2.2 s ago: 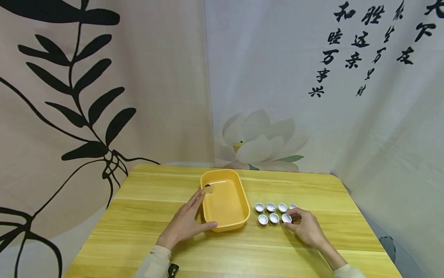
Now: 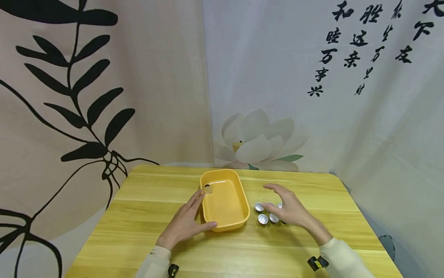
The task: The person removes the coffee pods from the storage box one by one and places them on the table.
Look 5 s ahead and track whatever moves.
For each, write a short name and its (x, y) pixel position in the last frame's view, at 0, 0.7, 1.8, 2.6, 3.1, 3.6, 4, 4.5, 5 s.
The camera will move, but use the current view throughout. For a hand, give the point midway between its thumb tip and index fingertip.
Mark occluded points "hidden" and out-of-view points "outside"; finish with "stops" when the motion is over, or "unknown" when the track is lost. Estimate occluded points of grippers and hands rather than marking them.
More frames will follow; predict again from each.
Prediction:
small coffee pod with white lid: (208, 188) (208, 188) (208, 188) (209, 189) (212, 191) (213, 191) (215, 190) (221, 193) (227, 193)
right hand: (258, 194) (232, 189) (207, 186) (204, 191) (207, 196) (207, 194) (207, 191) (215, 191) (220, 190)

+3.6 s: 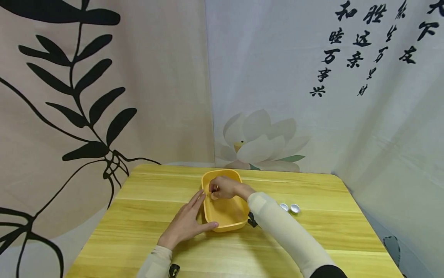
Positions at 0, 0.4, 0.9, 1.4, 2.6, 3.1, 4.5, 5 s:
small coffee pod with white lid: (214, 192) (216, 190) (222, 193) (228, 193) (240, 195) (252, 200) (301, 210) (304, 216)
right hand: (208, 194) (208, 191) (216, 191) (221, 190) (234, 197) (245, 200) (295, 211) (296, 217)

